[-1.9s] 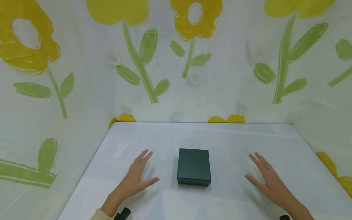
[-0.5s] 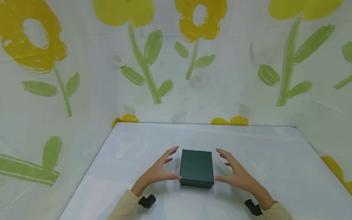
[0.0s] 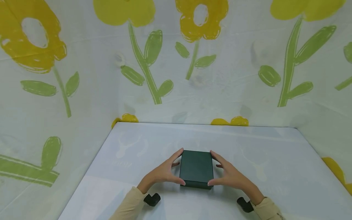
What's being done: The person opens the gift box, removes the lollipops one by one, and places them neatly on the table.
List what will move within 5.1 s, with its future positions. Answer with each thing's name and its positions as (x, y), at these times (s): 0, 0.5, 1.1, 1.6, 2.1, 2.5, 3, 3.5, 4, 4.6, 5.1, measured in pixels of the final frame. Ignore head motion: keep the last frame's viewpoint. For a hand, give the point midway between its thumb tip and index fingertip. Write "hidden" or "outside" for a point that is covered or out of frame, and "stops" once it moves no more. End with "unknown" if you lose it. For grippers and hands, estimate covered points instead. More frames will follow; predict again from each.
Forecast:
dark green box lid: (196, 167) (196, 167) (196, 164) (197, 159) (199, 154) (200, 147) (199, 141) (201, 136) (201, 131) (200, 129) (199, 127)
left hand: (183, 165) (183, 166) (183, 164) (182, 158) (183, 152) (184, 145) (183, 138) (182, 135) (183, 132) stops
right hand: (208, 167) (209, 169) (210, 166) (211, 160) (214, 153) (214, 145) (215, 142) (215, 138) (214, 134) (212, 134) (210, 133)

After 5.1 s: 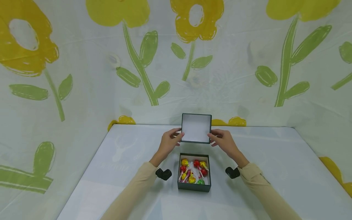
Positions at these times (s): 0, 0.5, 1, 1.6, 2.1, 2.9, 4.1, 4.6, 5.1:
dark green box lid: (196, 128) (195, 129) (194, 133) (194, 137) stops
left hand: (182, 132) (183, 133) (182, 135) (182, 138) (182, 139) (181, 140) (181, 157) (182, 166) (182, 167)
right hand: (207, 134) (206, 133) (205, 136) (205, 139) (205, 140) (207, 141) (208, 145) (204, 152) (196, 159)

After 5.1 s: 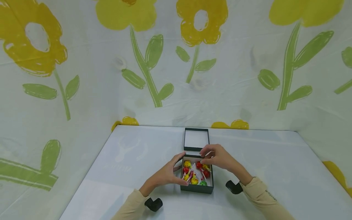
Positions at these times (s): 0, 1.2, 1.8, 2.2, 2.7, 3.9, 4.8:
red lollipop: (199, 166) (195, 167) (196, 168) (196, 168) (201, 167) (213, 156) (226, 150)
right hand: (200, 159) (190, 169) (191, 170) (193, 171) (198, 168) (212, 156) (226, 148)

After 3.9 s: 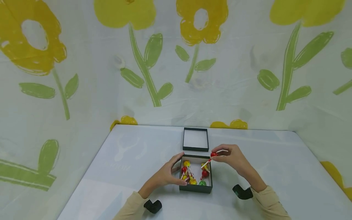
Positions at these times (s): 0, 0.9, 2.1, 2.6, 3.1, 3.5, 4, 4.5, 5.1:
red lollipop: (212, 156) (225, 150) (226, 149) (223, 151) stops
right hand: (211, 156) (225, 148) (224, 147) (220, 149) (219, 151) (219, 150) (217, 149) (217, 148) (221, 145)

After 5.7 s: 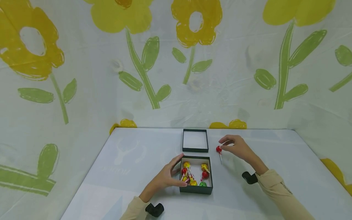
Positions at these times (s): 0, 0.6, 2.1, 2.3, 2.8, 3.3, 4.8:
yellow lollipop: (205, 167) (205, 167) hidden hidden hidden (196, 167) (191, 171)
right hand: (219, 146) (212, 152) (191, 163) (189, 164) (191, 166) (190, 168) (188, 170)

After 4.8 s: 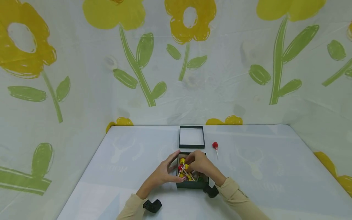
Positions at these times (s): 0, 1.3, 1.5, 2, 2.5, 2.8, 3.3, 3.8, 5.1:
yellow lollipop: (187, 167) (190, 158) (191, 157) (194, 154) (200, 151) (204, 149) (215, 145) (220, 140) (224, 144)
right hand: (184, 167) (187, 157) (188, 156) (191, 153) (197, 150) (202, 148) (213, 143) (218, 139) (223, 143)

